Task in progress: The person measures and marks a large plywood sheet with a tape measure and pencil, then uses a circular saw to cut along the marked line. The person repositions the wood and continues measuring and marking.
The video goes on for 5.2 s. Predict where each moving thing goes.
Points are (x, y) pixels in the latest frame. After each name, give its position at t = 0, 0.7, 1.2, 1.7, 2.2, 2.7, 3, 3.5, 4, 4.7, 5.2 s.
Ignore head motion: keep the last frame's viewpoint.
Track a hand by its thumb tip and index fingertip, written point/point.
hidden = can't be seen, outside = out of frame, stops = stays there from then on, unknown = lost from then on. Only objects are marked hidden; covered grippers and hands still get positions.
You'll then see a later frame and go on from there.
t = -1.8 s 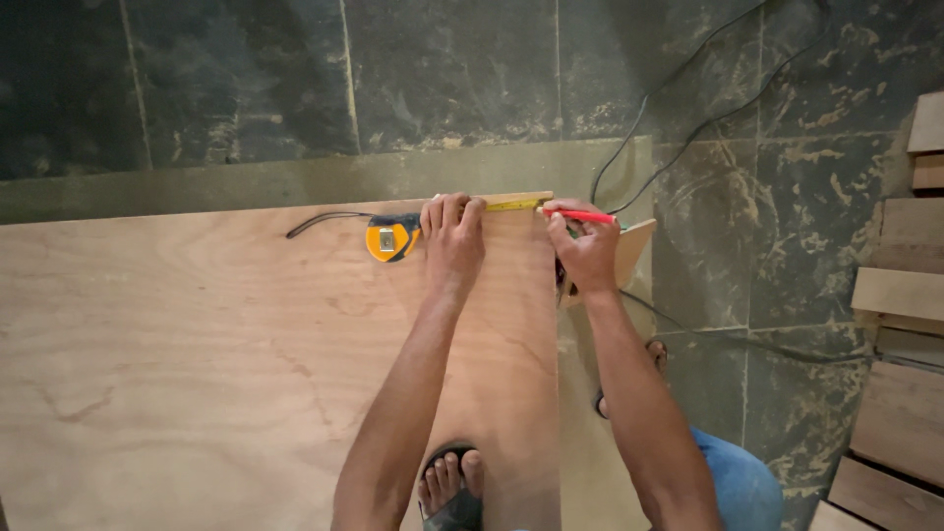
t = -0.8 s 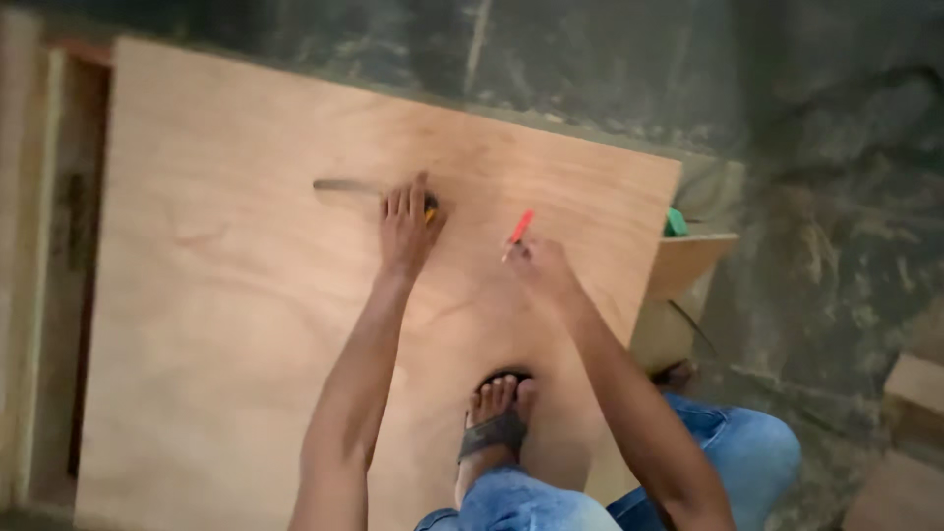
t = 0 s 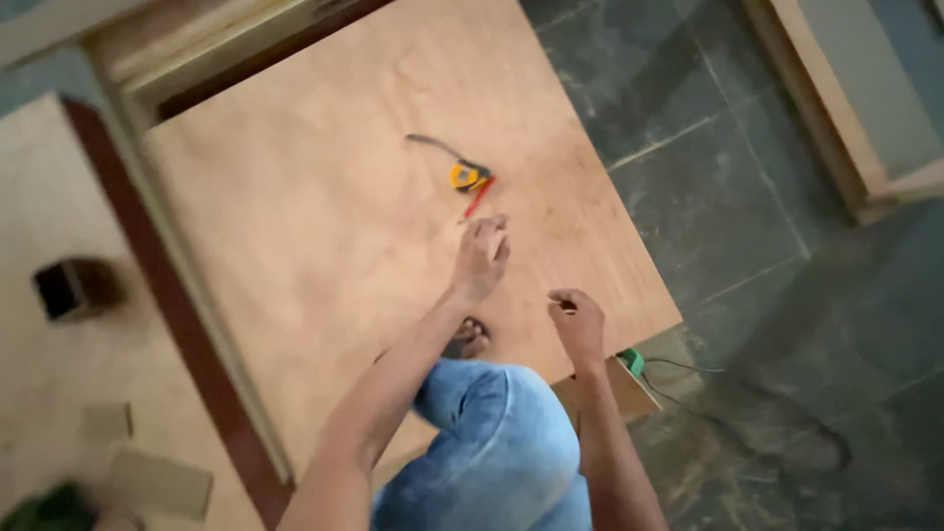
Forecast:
long narrow wooden strip: hidden hidden hidden hidden outside (103, 119) (132, 154) (165, 468) outside (651, 458) (617, 437)
left hand: (504, 243)/(504, 223) (248, 270)/(265, 261) (261, 370)/(291, 341) (145, 411)/(185, 402) outside (91, 237)/(57, 212) (160, 293)/(131, 266) (276, 403)/(273, 341) outside/(493, 492) (603, 445)/(595, 423) (528, 488)/(527, 485)
right hand: (553, 305)/(555, 298) (354, 288)/(355, 294) (329, 316)/(335, 297) (286, 336)/(288, 346) (58, 293)/(89, 290) (183, 269)/(207, 263) (154, 342)/(165, 351) outside outside outside (585, 469)/(599, 465)

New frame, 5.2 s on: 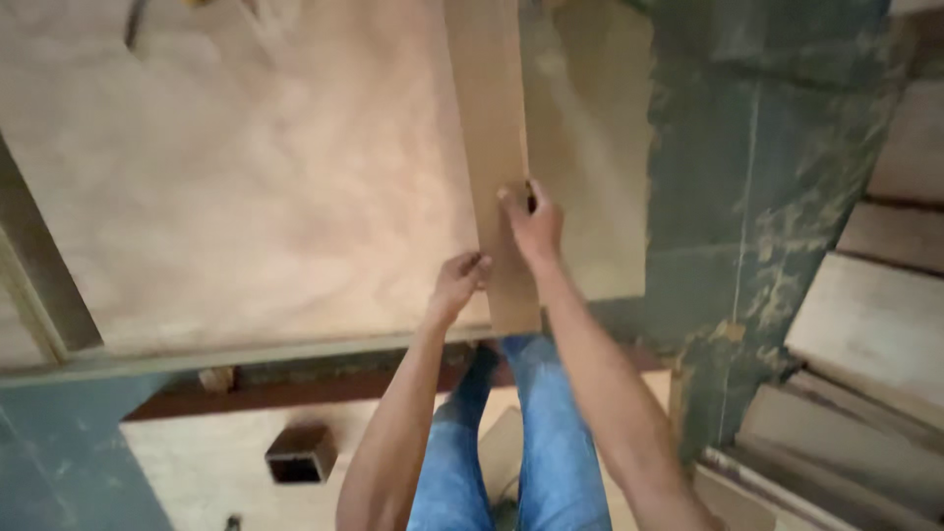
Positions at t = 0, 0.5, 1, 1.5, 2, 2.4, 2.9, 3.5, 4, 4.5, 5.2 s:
long narrow wooden strip: (493, 125) (495, 216) (494, 236) (495, 245) (496, 242) (495, 243) (497, 243) (497, 239) (496, 241) (507, 266) (504, 265)
left hand: (486, 260)/(489, 260) (478, 266)/(473, 265) (480, 274)/(474, 268) (481, 304)/(469, 303) (475, 311)/(472, 309) (472, 310)/(470, 310) (473, 311)/(471, 309) (475, 311)/(472, 310) (477, 312)/(473, 312) (482, 318)/(479, 316) (483, 320)/(477, 319)
right hand: (504, 191)/(524, 182) (550, 305)/(548, 305) (545, 329)/(542, 327) (524, 328)/(529, 325) stops

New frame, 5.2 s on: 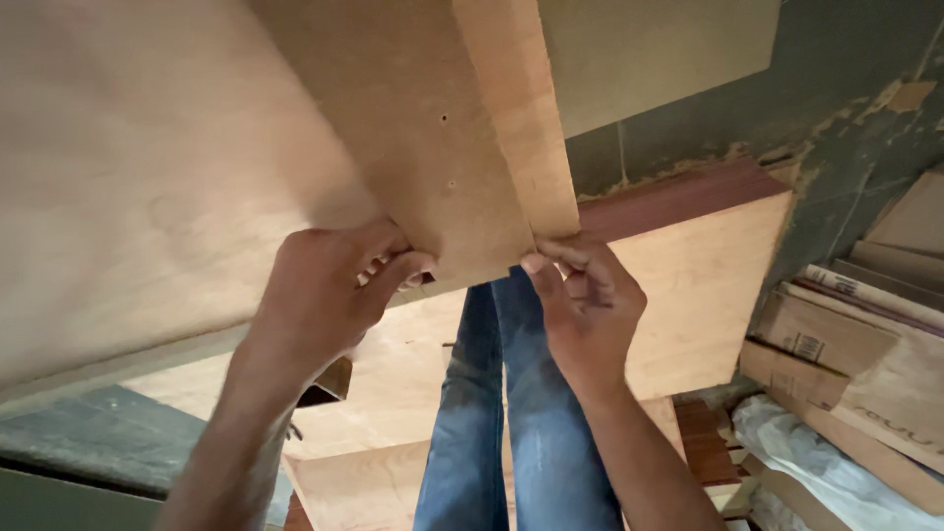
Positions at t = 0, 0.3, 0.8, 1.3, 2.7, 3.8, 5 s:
long narrow wooden strip: (409, 121) (403, 93) outside outside hidden hidden hidden
left hand: (426, 258)/(415, 253) (422, 262)/(417, 243) outside unknown
right hand: (532, 261)/(541, 246) (532, 258)/(540, 246) (530, 249)/(565, 247) (535, 239)/(584, 199) unknown

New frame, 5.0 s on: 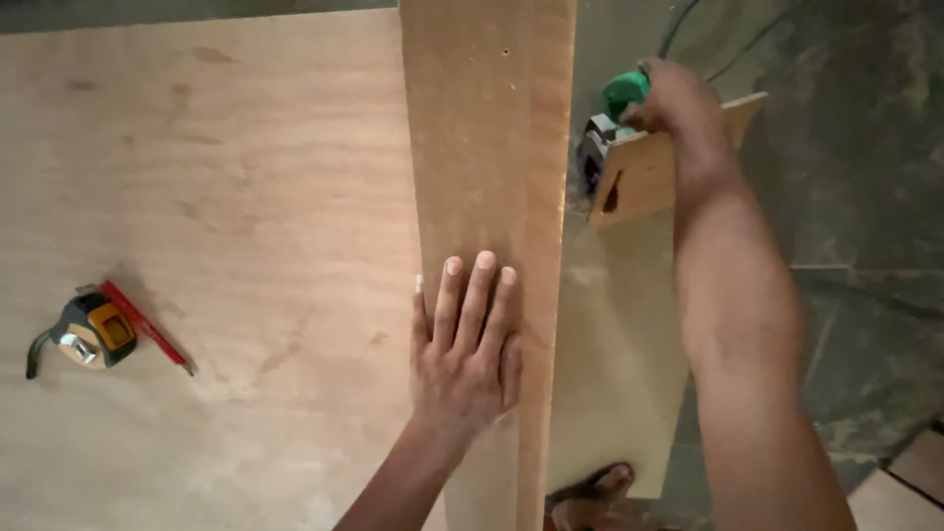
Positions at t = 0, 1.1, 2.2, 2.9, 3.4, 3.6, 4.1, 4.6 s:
long narrow wooden strip: (469, 236) (463, 437) outside outside outside outside outside outside
green circular saw with wooden base plate: (637, 145) outside outside outside outside outside outside outside
left hand: (512, 330)/(500, 268) outside/(500, 509) outside outside outside outside outside outside
right hand: (627, 124)/(644, 65) outside outside outside outside outside outside outside

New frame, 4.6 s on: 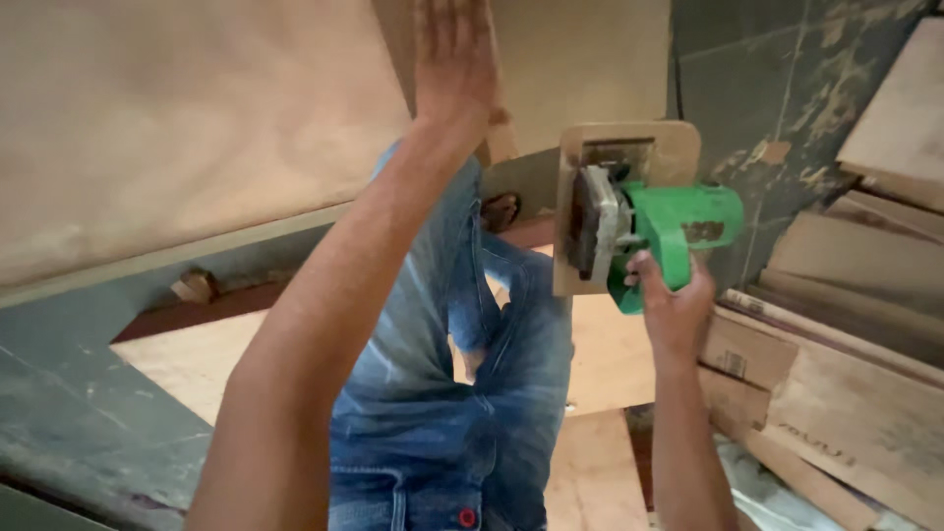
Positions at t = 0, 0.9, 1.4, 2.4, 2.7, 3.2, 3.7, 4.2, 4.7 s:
long narrow wooden strip: (413, 44) (426, 78) (429, 55) (426, 30) (427, 32) (424, 30) (424, 19) (422, 10) outside
green circular saw with wooden base plate: (642, 218) (642, 203) (630, 212) (582, 203) (584, 201) (593, 207) (669, 214) (650, 85) (638, 72)
left hand: (486, 88)/outside (502, 132)/(518, 65) (497, 111)/outside (469, 123)/outside (469, 126)/outside (471, 124)/outside (464, 114)/outside (465, 122)/outside (470, 119)/outside
right hand: (643, 253)/(645, 252) (641, 235)/(646, 230) (623, 262)/(630, 251) (570, 250)/(582, 240) (572, 247)/(582, 241) (587, 254)/(595, 242) (666, 237)/(668, 234) (639, 75)/(656, 61) (630, 21)/(642, 20)

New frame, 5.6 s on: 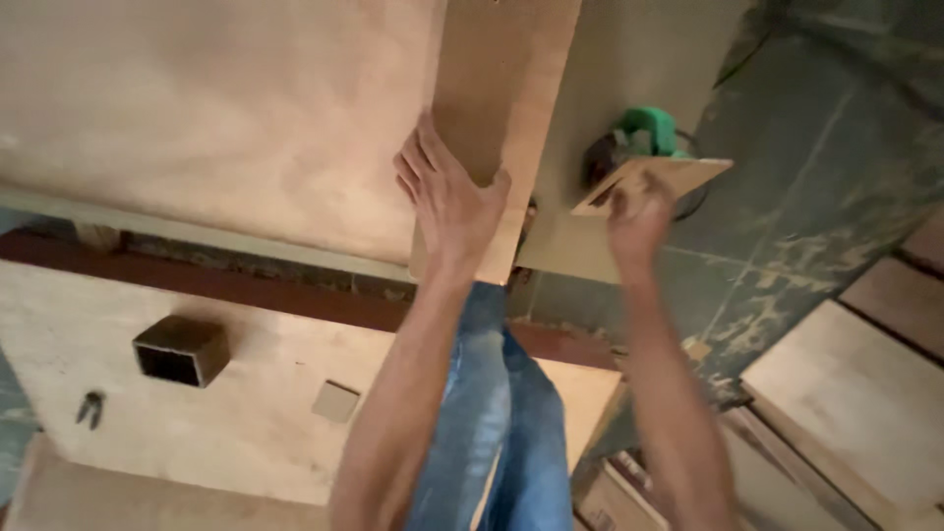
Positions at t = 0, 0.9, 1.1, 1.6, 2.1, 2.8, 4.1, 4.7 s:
yellow and black tape measure: hidden hidden outside outside outside (403, 177) (395, 255) (353, 303)
red pencil: hidden outside outside outside outside (566, 285) (574, 294) (573, 270)
long narrow wooden strip: (475, 103) outside outside outside hidden hidden hidden hidden
left hand: (507, 170)/(424, 111) (13, 113)/outside outside outside outside (396, 167)/(379, 130) (414, 220)/(408, 201) (380, 271)/(370, 247)
right hand: (622, 188)/(649, 171) outside outside outside outside (544, 279)/(544, 273) (524, 310)/(538, 297) (523, 279)/(532, 276)

